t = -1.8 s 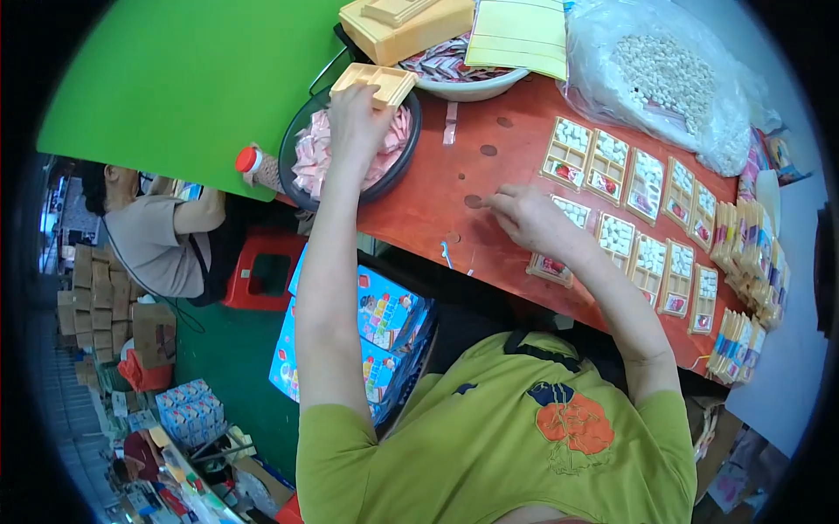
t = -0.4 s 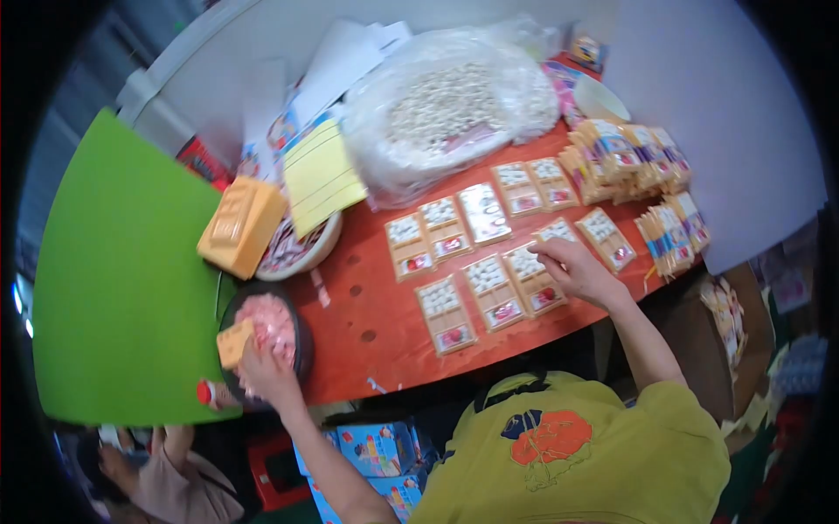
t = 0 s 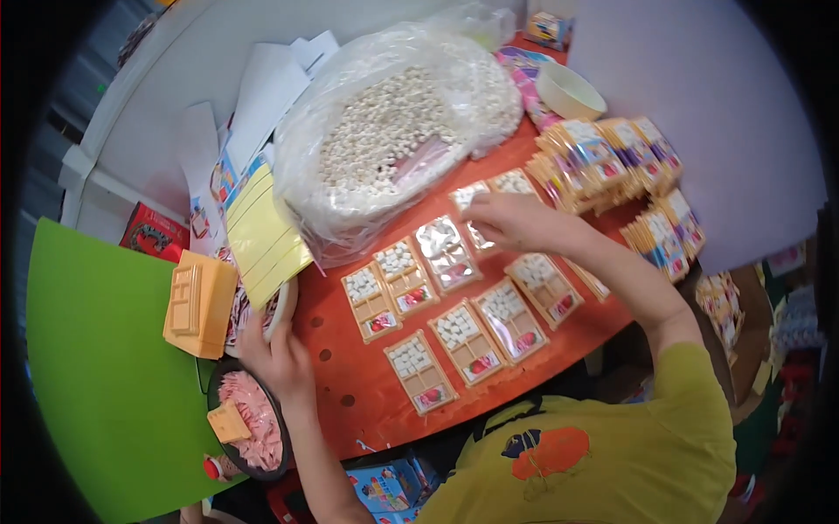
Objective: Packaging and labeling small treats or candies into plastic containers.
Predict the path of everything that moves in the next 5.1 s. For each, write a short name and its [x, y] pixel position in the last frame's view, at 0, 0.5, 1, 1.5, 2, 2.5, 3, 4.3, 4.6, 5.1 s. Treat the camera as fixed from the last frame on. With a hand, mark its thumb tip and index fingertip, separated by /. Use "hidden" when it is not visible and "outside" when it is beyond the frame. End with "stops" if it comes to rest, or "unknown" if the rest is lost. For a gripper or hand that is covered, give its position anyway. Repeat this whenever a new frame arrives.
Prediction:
large clear bag of white candies: [391, 131] [375, 130] [392, 124] [384, 117] [369, 117] stops
white and blue flat cardboard blanks: [265, 98] [265, 98] [265, 98] [265, 98] [256, 95] [232, 85] [226, 92] [236, 95] [234, 95] [233, 102]
white and blue flat cardboard blanks: [315, 52] [315, 52] [315, 52] [315, 52] [315, 58] [272, 72] [277, 87] [230, 104] [226, 100] [228, 107]
stack of clear plastic lids: hidden hidden hidden hidden hidden hidden hidden [265, 151] [261, 148] [266, 103]
left hand: [280, 331]/[276, 322] [328, 167]/[325, 160] [352, 144]/[346, 133] [341, 93]/[335, 81] [305, 107]/[277, 90] [278, 94]/[252, 96] [242, 98]/[244, 101] [240, 115]/[235, 114] stops
right hand: [475, 229]/[468, 222] [330, 108]/[301, 97] [427, 145]/[402, 141] [405, 137]/[381, 134] [319, 47]/[338, 47] [236, 89]/[246, 78] [282, 64]/[312, 69] [256, 152]/[276, 137] [256, 143]/[277, 127] [266, 78]/[288, 59]

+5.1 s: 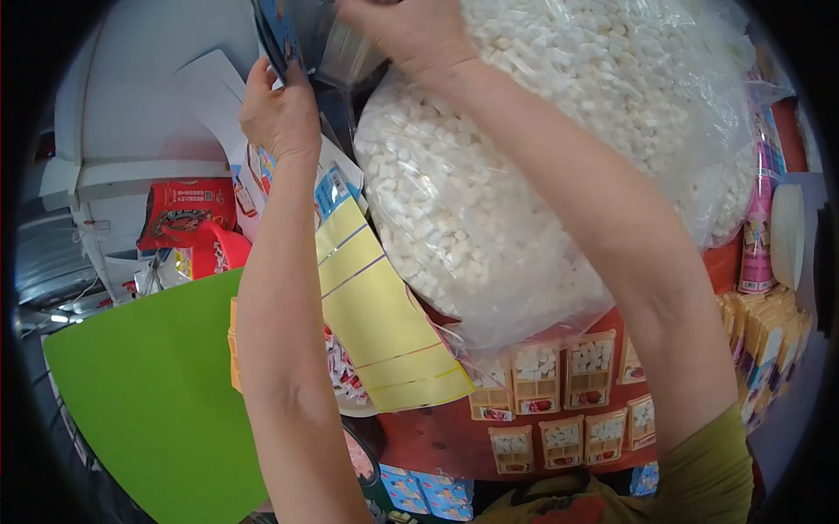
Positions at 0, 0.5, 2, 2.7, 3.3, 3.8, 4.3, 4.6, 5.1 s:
white and blue flat cardboard blanks: [278, 33] [318, 70] hidden hidden hidden hidden hidden hidden hidden
white and blue flat cardboard blanks: [267, 46] [433, 15] hidden hidden hidden hidden hidden hidden hidden
stack of clear plastic lids: [354, 46] [644, 60] [420, 442] [430, 439] [417, 459] [417, 456] [413, 448] [413, 434] [416, 449]
clear plastic lid: hidden hidden hidden hidden hidden hidden hidden [432, 481] [491, 485]
left hand: [293, 60]/[279, 57] [375, 81]/[369, 80] [423, 468]/[413, 441] [411, 479]/[424, 456] [410, 483]/[403, 458] [409, 479]/[407, 454] [420, 471]/[407, 450] [409, 457]/[403, 436] [426, 470]/[409, 456]
right hand: outside [703, 40]/[689, 3] [443, 492]/[434, 453] [431, 458]/[425, 434] [440, 491]/[438, 478] [432, 487]/[431, 480] [437, 479]/[439, 472] [448, 466]/[451, 458] [517, 466]/[517, 456]

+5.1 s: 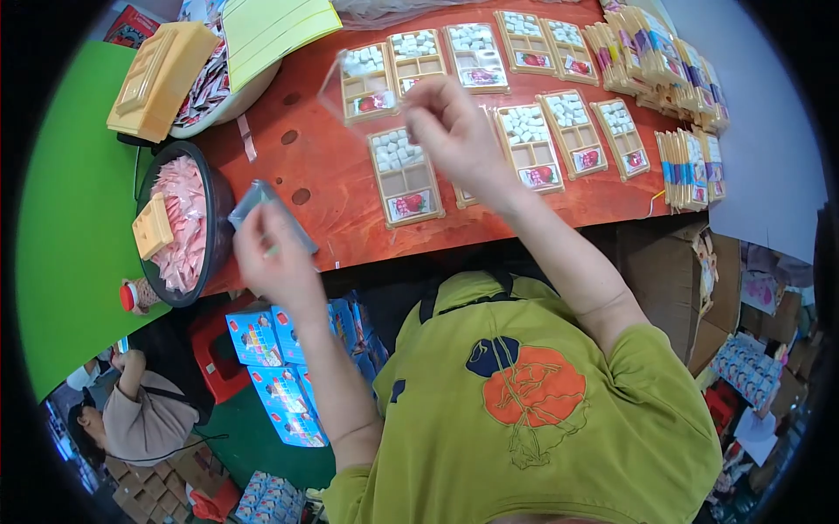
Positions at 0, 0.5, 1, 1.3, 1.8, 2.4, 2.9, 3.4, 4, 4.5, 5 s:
clear plastic lid: [367, 94] [372, 128] [378, 117] [422, 58] [422, 63] [419, 70] [421, 61] stops
clear plastic lid: hidden hidden hidden [370, 77] [365, 75] [311, 91] [338, 81] [364, 73] [366, 84] [357, 92] [331, 106]
yellow tray of white candies: [367, 83] [367, 83] [367, 83] [367, 83] [367, 83] [367, 83] [367, 83] [367, 83] [366, 85] [357, 92] [331, 106]
left hand: [276, 205]/[258, 196] [325, 137]/[388, 110] [349, 113]/[389, 99] [373, 69]/[377, 75] [364, 62]/[366, 77] [289, 96]/[332, 98] [334, 88]/[335, 88] [387, 73]/[344, 63] [364, 108]/[337, 99] [379, 120]/[360, 104] [340, 134]/[332, 124]
right hand: [407, 118]/[404, 103] [386, 175]/[376, 180] [392, 161]/[387, 167] [441, 67]/[442, 72] [451, 63]/[457, 66] [406, 66]/[396, 45] [346, 90]/[340, 90] [458, 81]/[447, 78] [378, 57]/[368, 46] [366, 79]/[362, 68] [368, 115]/[363, 99]

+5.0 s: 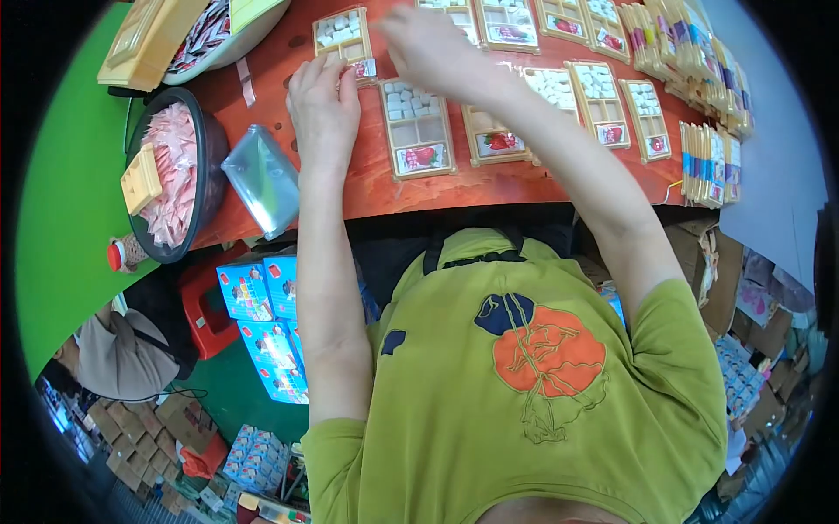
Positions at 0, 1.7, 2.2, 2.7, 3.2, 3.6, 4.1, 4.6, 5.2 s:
yellow label backing sheet: [253, 9] [253, 9] [253, 9] outside outside [216, 53] [238, 295] [334, 268] [359, 299]
blue printed label strip: hidden hidden hidden outside hidden hidden [144, 389] [312, 318] [329, 371]
left hand: [352, 76]/[343, 65] [485, 76]/[478, 55] [441, 17]/[429, 0] outside [244, 16]/outside [239, 276]/[177, 147] [229, 396]/[190, 369] [305, 340]/[291, 322] [344, 345]/[321, 322]
right hand: [385, 58]/[381, 41] [617, 92]/[615, 73] outside outside unknown

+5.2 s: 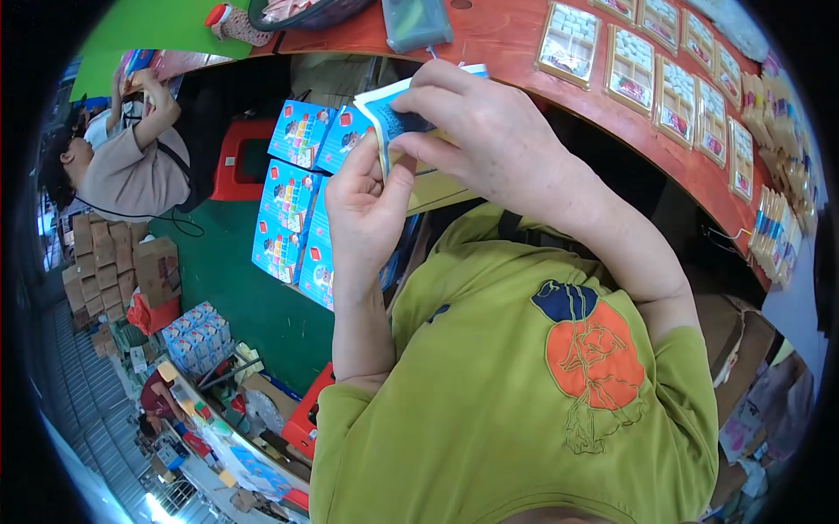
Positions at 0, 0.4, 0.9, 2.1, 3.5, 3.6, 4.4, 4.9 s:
yellow tray of white candies: [568, 43] [568, 43] [568, 43] [568, 43] [568, 43] [568, 43] [563, 51] [538, 55]
yellow label backing sheet: [426, 164] [472, 122] [725, 313] [677, 299] hidden hidden hidden hidden
blue printed label strip: [406, 113] [601, 65] [760, 367] [726, 348] [683, 205] [670, 176] [446, 37] [487, 42]
left hand: [406, 158]/[397, 122] [387, 138]/[386, 104] [667, 226]/[687, 206] [651, 257]/[658, 261] [638, 155]/[640, 163] [622, 137]/[626, 144] [341, 54]/[366, 44] [407, 57]/[423, 54]
right hand: [414, 135]/[414, 110] [668, 69]/[647, 56] [781, 425]/[788, 407] [717, 377]/[717, 362] [687, 273]/[680, 264] [681, 258]/[670, 250] [553, 33]/[561, 13] [540, 33]/[544, 28]

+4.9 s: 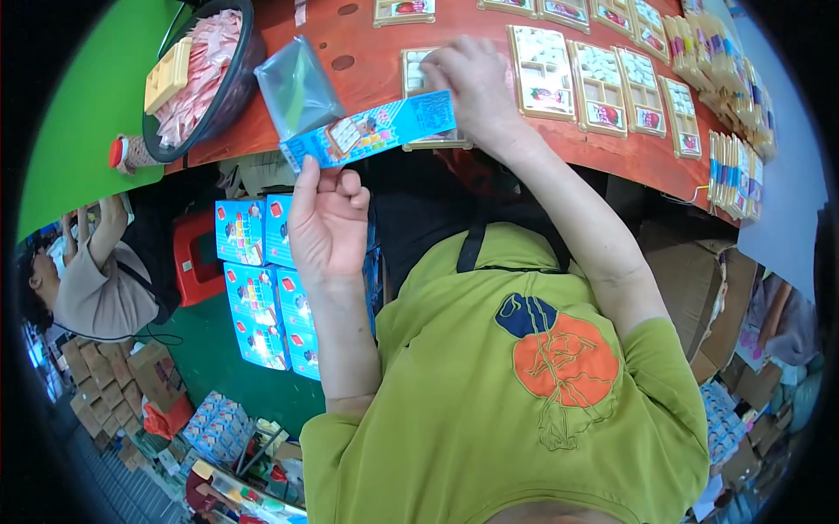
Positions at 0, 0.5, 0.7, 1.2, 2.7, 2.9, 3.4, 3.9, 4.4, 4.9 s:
yellow tray of white candies: [434, 97] [434, 96] [434, 96] [434, 96] [476, 132] [503, 127] [519, 224] [516, 254] [527, 223] [513, 229]
blue printed label strip: [370, 130] [436, 131] [436, 122] [431, 102] [464, 147] [478, 144] [489, 196] [492, 219] [506, 195] [510, 200]
left hand: [300, 161]/[315, 151] [373, 137]/[385, 143] [379, 122]/[386, 133] [385, 101]/[393, 120] [454, 160]/[426, 139] [409, 144]/[430, 137] [480, 183]/[483, 150] [494, 173]/[483, 129] [484, 189]/[489, 165] [483, 188]/[481, 179]
right hand: [429, 69]/[433, 59] [494, 125]/[497, 91] [495, 121]/[489, 108] [490, 109]/[457, 95] [493, 159]/[472, 130] [510, 155]/[492, 124] [513, 218]/[500, 191] [523, 242]/[513, 220] [523, 217]/[528, 196] [535, 216]/[532, 198]

